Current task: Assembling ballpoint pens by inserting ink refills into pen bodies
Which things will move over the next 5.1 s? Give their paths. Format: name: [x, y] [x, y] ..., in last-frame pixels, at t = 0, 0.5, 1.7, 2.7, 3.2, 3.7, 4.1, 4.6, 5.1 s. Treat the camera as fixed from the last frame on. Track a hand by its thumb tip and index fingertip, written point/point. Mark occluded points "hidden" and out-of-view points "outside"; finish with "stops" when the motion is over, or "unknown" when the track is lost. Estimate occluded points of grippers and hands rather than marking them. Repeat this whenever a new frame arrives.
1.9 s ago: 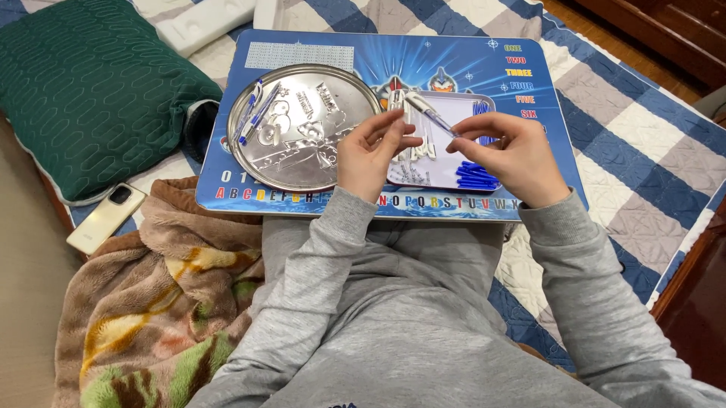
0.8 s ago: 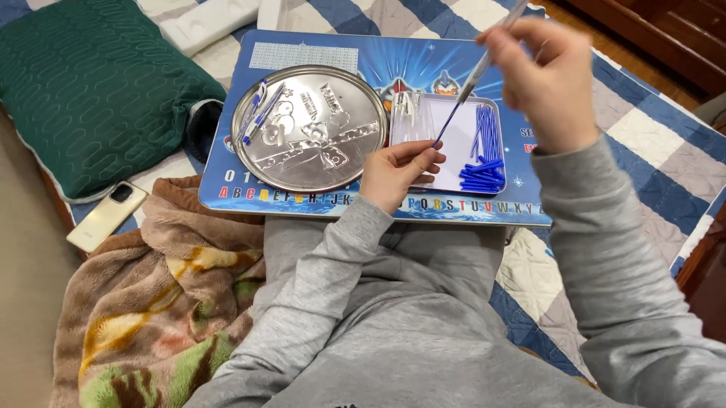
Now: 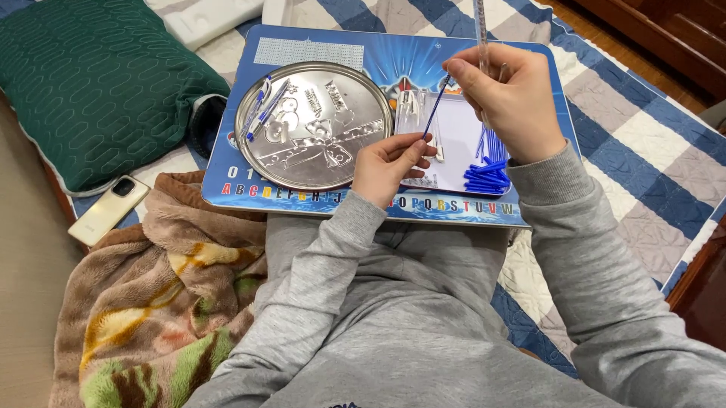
clear pen barrel with white clip: [482, 43] [537, 58] [455, 103] [513, 111] [506, 101] [496, 99] [453, 104] hidden hidden
thin metal pick tool: [501, 73] [559, 52] hidden hidden hidden hidden hidden hidden hidden
left hand: [424, 145]/[427, 138] [398, 137]/[403, 132] [434, 138]/[433, 129] [422, 134]/[431, 132] [411, 129]/[421, 129] [401, 132]/[411, 133] [385, 128]/[396, 126] [317, 122]/[286, 99] [281, 125]/[269, 108]
right hand: [449, 63]/[450, 70] [504, 50]/[504, 64] [443, 111]/[438, 104] [500, 131]/[507, 139] [501, 121]/[516, 137] [494, 102]/[514, 124] [454, 109]/[453, 89] [432, 120]/[436, 104] [433, 122]/[437, 104]

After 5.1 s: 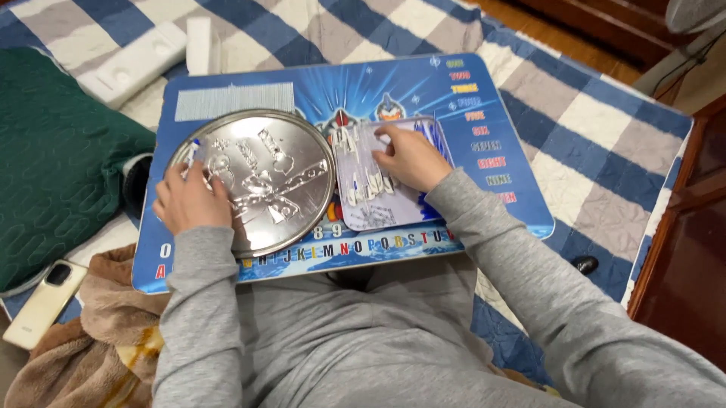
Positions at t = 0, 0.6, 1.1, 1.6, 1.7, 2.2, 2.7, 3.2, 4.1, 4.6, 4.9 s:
clear pen barrel with white clip: [195, 171] [193, 167] [195, 170] [315, 178] [352, 181] [358, 186] [366, 202] [297, 224] [372, 235] [371, 242] [344, 251]
blue pen plunger: hidden hidden hidden hidden hidden [300, 161] [312, 155] [299, 169] [400, 177] [445, 186] [434, 191]
thin metal pick tool: hidden hidden hidden hidden hidden [450, 151] [403, 179] [366, 189] [447, 162] [460, 181] [451, 184]
left hand: [217, 183]/[201, 168] [195, 183]/[185, 175] [193, 181]/[186, 179] [334, 173]/[331, 153] [368, 182]/[365, 160] [342, 154]/[341, 148] [355, 161]/[352, 153] [333, 184]/[327, 175] [393, 207]/[384, 202] [379, 191]/[379, 194] [364, 193]/[367, 194]
right hand: [374, 159]/[375, 137] [377, 157]/[377, 139] [368, 153]/[373, 146] [356, 125]/[340, 124] [371, 135]/[372, 142] [458, 129]/[417, 134] [380, 172]/[361, 171] [349, 182]/[329, 183] [407, 158]/[402, 155] [434, 185]/[430, 178] [430, 190]/[425, 181]

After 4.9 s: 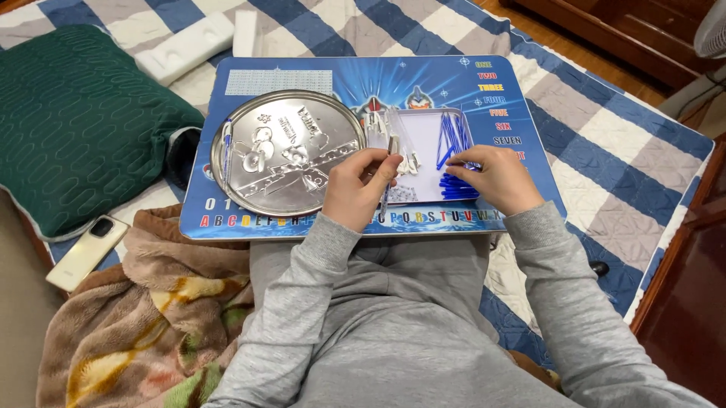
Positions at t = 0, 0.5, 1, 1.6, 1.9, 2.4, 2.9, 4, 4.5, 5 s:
clear pen barrel with white clip: [387, 178] [386, 177] [391, 175] [424, 140] [422, 117] [458, 104] hidden [402, 141] [452, 117] [458, 127]
thin blue ink refill: hidden hidden hidden hidden [411, 145] [410, 141] hidden [392, 163] [447, 133] hidden
thin metal pick tool: [472, 165] [472, 173] [480, 163] [470, 135] [440, 118] hidden hidden hidden hidden hidden
left hand: [396, 158]/[397, 162] [394, 159]/[395, 162] [387, 157]/[383, 131] [379, 161]/[383, 159] [405, 178]/[411, 178] [400, 177]/[406, 178] [358, 158]/[368, 157] [386, 171]/[394, 170] [400, 185]/[407, 199] [395, 186]/[403, 190]
right hand: [452, 170]/[448, 161] [451, 180]/[449, 171] [451, 159]/[452, 160] [440, 138]/[432, 128] [416, 118]/[411, 117] [454, 86]/[440, 91] [408, 154]/[405, 151] [393, 148]/[389, 149] [452, 131]/[459, 138] [448, 143]/[459, 146]

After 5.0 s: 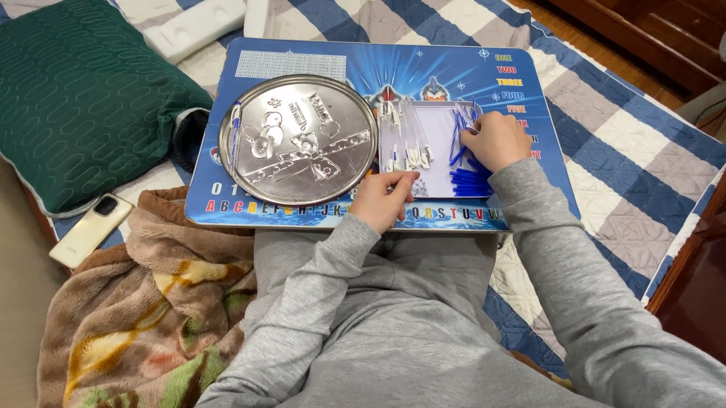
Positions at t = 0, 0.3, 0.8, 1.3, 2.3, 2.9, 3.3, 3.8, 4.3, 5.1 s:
clear pen barrel with white clip: [475, 120] [477, 119] [472, 118] [435, 120] hidden hidden hidden hidden hidden hidden
clear pen barrel with white clip: [235, 135] [235, 135] [235, 135] [235, 135] [235, 135] [235, 135] [235, 127] [446, 151] [427, 151] [428, 144]
blue pen plunger: hidden hidden hidden hidden hidden hidden hidden [438, 95] [398, 100] [387, 100]
thin metal pick tool: hidden hidden hidden hidden hidden hidden [443, 107] [447, 111] [454, 118] [438, 127]
left hand: [409, 177]/[416, 183] [409, 177]/[417, 176] [408, 176]/[417, 175] [409, 179]/[418, 178] [350, 140]/[356, 134] [291, 139]/[267, 127] [240, 145]/[235, 127] [429, 165]/[432, 131] [420, 147]/[416, 127] [420, 139]/[415, 127]
right hand: [464, 136]/[474, 140] [469, 136]/[482, 138] [467, 136]/[477, 130] [429, 134]/[434, 114] [387, 122]/[405, 114] [422, 118]/[427, 111] [436, 113]/[436, 116] [450, 109]/[435, 139] [448, 115]/[433, 122] [447, 117]/[436, 111]

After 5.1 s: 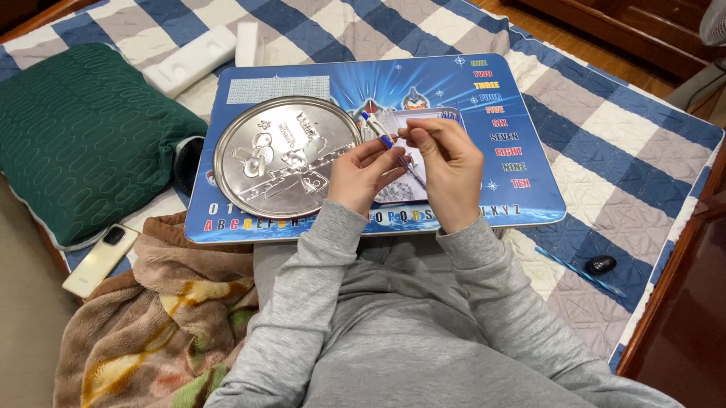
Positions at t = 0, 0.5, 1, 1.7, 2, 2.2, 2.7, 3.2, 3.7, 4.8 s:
clear pen barrel with white clip: [395, 152] [379, 150] [376, 151] [382, 155] [395, 167] [405, 175] [409, 176] [413, 180] [398, 163] [404, 169]
blue pen plunger: [365, 116] [345, 118] [346, 117] [368, 119] [391, 128] [407, 132] [429, 135] [420, 137] [373, 129] [388, 136]
thin metal pick tool: [408, 136] [400, 143] [397, 145] [412, 141] [434, 135] [443, 135] [463, 135] [449, 139] [434, 144] [440, 145]
left hand: [399, 148]/[395, 138] [377, 141]/[377, 136] [376, 141]/[376, 136] [389, 151]/[382, 143] [406, 162]/[398, 153] [415, 167]/[408, 158] [426, 171]/[418, 162] [432, 174]/[426, 146] [403, 150]/[399, 133] [409, 158]/[408, 146]
right hand: [415, 126]/[405, 122] [400, 142]/[390, 138] [402, 145]/[390, 142] [415, 136]/[402, 133] [454, 120]/[430, 112] [428, 130]/[414, 129] [430, 133]/[427, 131] [427, 131]/[415, 135] [427, 134]/[406, 143] [434, 131]/[411, 152]

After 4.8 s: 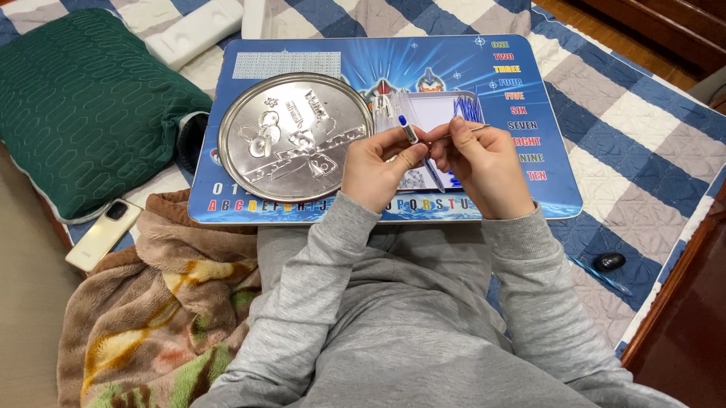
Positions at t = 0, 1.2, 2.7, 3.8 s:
clear pen barrel with white clip: [424, 158] [438, 184] [411, 162] [317, 131]
blue pen plunger: [403, 120] [466, 134] [448, 141] [457, 107]
thin metal pick tool: [459, 133] [525, 123] [445, 147] hidden
left hand: [424, 144]/[423, 132] [453, 170]/[457, 155] [431, 150]/[434, 148] [318, 98]/[322, 106]
right hand: [454, 117]/[427, 138] [483, 106]/[471, 109] [451, 126]/[443, 135] [465, 110]/[457, 103]

